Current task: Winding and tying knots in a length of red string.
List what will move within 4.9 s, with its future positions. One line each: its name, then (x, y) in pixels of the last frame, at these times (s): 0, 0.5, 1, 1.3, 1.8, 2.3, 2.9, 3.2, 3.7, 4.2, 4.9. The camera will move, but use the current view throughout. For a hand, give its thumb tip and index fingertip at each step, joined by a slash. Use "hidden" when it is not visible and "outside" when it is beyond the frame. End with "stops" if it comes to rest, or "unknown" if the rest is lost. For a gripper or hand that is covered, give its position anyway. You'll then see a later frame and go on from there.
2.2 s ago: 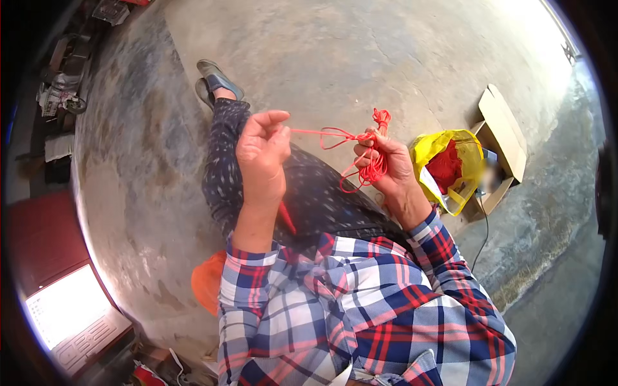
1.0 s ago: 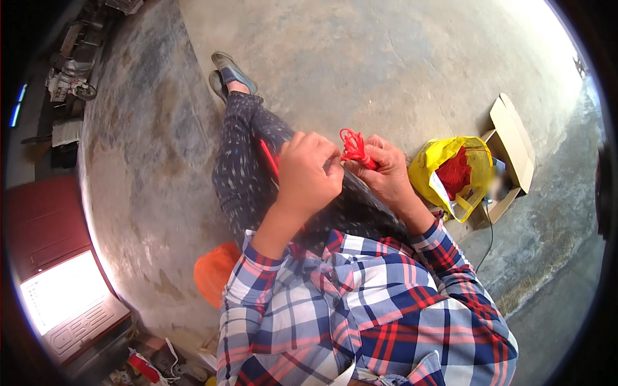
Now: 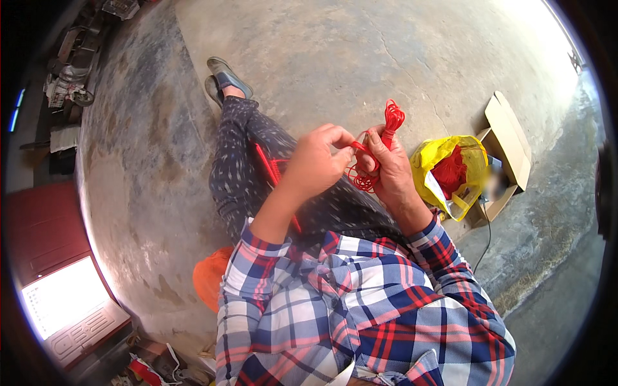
bundle of red string: (379, 150) (383, 148) (375, 152) (367, 154) (378, 146) (356, 150) (388, 144) (373, 148) (379, 149) (389, 145) (373, 141)
left hand: (348, 149)/(351, 139) (317, 109)/(319, 115) (304, 128)/(305, 126) (339, 137)/(335, 144) (324, 149)/(327, 144) (325, 150)/(317, 140) (329, 152)/(326, 140) (355, 148)/(351, 138) (303, 127)/(303, 126) (287, 124)/(286, 119) (333, 134)/(329, 134)
right hand: (374, 132)/(372, 137) (366, 154)/(370, 156) (374, 132)/(367, 142) (353, 152)/(350, 158) (367, 136)/(359, 137) (338, 156)/(337, 157) (392, 121)/(387, 126) (371, 130)/(364, 134) (373, 131)/(360, 134) (395, 119)/(376, 123) (377, 127)/(367, 125)

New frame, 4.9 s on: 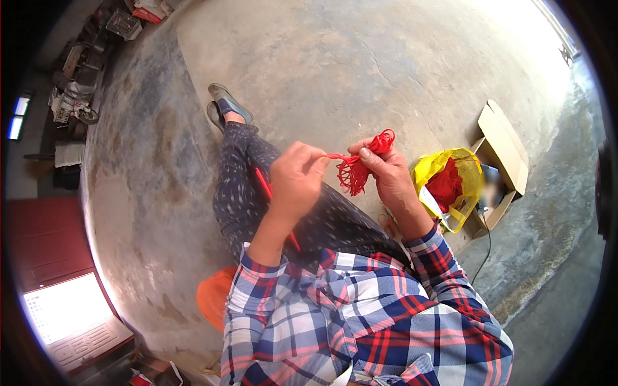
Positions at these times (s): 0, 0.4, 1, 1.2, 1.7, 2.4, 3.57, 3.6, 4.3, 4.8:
bundle of red string: (363, 161) (358, 171) (354, 173) (347, 179) (352, 171) (362, 171) (370, 171) (369, 171) (355, 184) (356, 183)
left hand: (325, 156)/(321, 157) (316, 156)/(314, 160) (325, 170)/(326, 173) (316, 162)/(319, 166) (292, 150)/(298, 151) (297, 152)/(310, 144) (326, 170)/(325, 169) (328, 174)/(328, 173) stops
right hand: (366, 148)/(358, 146) (351, 167)/(348, 167) (352, 161)/(349, 165) (343, 170)/(340, 176) (349, 161)/(347, 168) (357, 162)/(356, 169) (372, 152)/(368, 154) (373, 151)/(369, 154) (338, 182)/(336, 181) (342, 173)/(343, 179)

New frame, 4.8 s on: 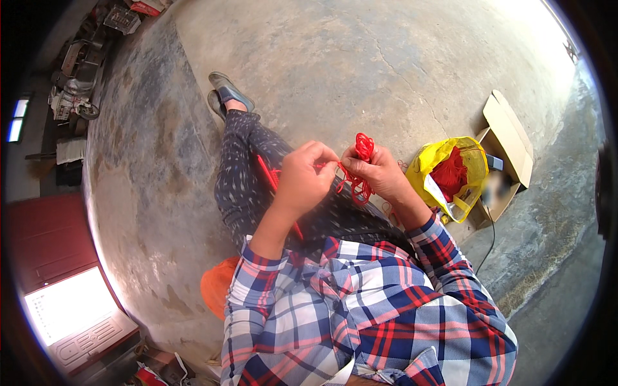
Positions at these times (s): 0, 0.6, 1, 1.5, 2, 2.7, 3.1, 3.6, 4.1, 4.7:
bundle of red string: (360, 171) (361, 169) (358, 172) (356, 166) (360, 164) (372, 158) (358, 176) (390, 165) (401, 164) (369, 162)
left hand: (330, 161)/(334, 160) (331, 158)/(336, 154) (322, 148)/(326, 148) (323, 159)/(329, 158) (323, 154)/(323, 147) (316, 158)/(316, 163) (260, 108)/(263, 137) (347, 155)/(344, 140) (331, 138)/(333, 137) (338, 142)/(337, 137)
right hand: (346, 161)/(346, 166) (350, 158)/(350, 163) (344, 162)/(343, 166) (341, 161)/(342, 163) (346, 156)/(347, 159) (360, 148)/(359, 148) (346, 174)/(341, 168) (387, 146)/(379, 146) (391, 148)/(385, 141) (352, 153)/(352, 154)

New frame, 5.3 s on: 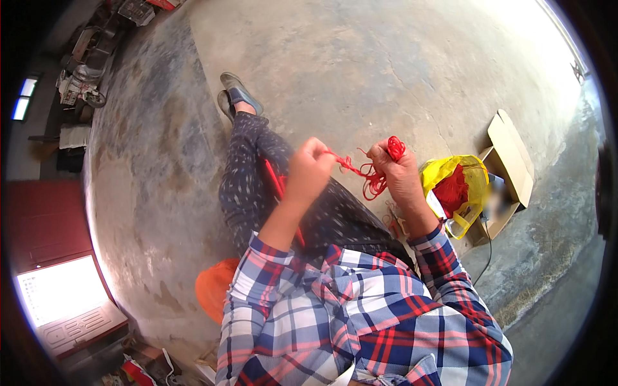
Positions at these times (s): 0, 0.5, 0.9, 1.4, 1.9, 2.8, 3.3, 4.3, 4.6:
bundle of red string: (380, 168) (359, 176) (370, 170) (370, 175) (352, 167) (393, 179) (384, 183) (387, 184) (377, 182)
left hand: (327, 158)/(329, 156) (338, 166)/(338, 165) (317, 160)/(317, 160) (333, 152)/(330, 155) (355, 179)/(352, 177) (339, 150)/(335, 133) (352, 168)/(352, 167) (345, 153)/(343, 162) (353, 161)/(350, 171)
right hand: (374, 152)/(370, 156) (345, 167)/(345, 165) (361, 160)/(361, 156) (358, 162)/(356, 164) (356, 157)/(362, 150) (386, 171)/(384, 171) (371, 183)/(372, 181) (379, 165)/(373, 172) (366, 168)/(367, 171)

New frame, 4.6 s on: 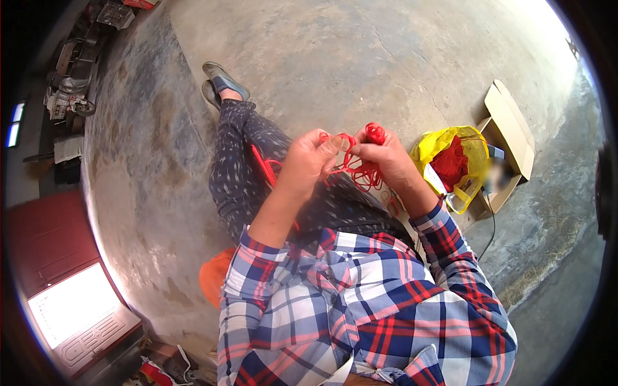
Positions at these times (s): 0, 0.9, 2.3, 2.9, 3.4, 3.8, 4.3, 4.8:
bundle of red string: (367, 159) (365, 170) (398, 167) (400, 183) (411, 167) (376, 166) (367, 161) (373, 153)
left hand: (339, 139)/(337, 149) (295, 135)/(309, 135) (371, 148)/(371, 146) (320, 96)/(320, 98) (353, 162)/(355, 159) (356, 158)/(356, 154) (344, 148)/(344, 145) (293, 101)/(304, 122)
right hand: (354, 145)/(355, 148) (350, 177)/(348, 173) (396, 149)/(384, 146) (385, 178)/(386, 177) (403, 148)/(403, 148) (360, 162)/(359, 160) (361, 148)/(361, 150) (363, 141)/(358, 144)

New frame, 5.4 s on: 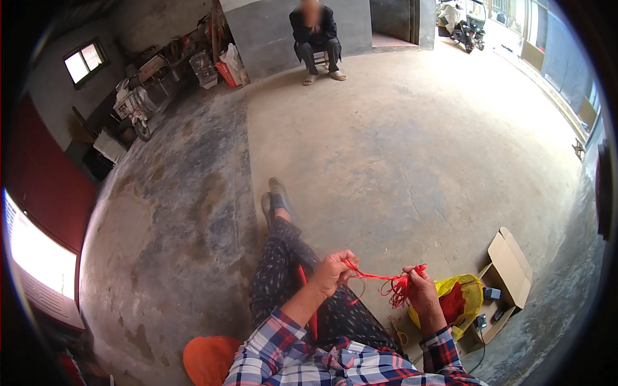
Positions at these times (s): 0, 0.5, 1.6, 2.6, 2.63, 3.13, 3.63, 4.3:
bundle of red string: (403, 285) (410, 279) (440, 274) (470, 268) (468, 269) (470, 266) (471, 269) (438, 273)
left hand: (354, 260)/(353, 265) (331, 245)/(331, 241) (383, 254)/(380, 252) (357, 223)/(356, 229) (360, 226)/(359, 232) (378, 267)/(379, 258) (394, 276)/(392, 275) (413, 252)/(409, 254)
right hand: (413, 271)/(407, 268) (425, 264)/(420, 266) (454, 260)/(451, 260) (488, 251)/(484, 249) (486, 252)/(482, 250) (490, 249)/(486, 247) (487, 253)/(483, 252) (449, 253)/(448, 256)

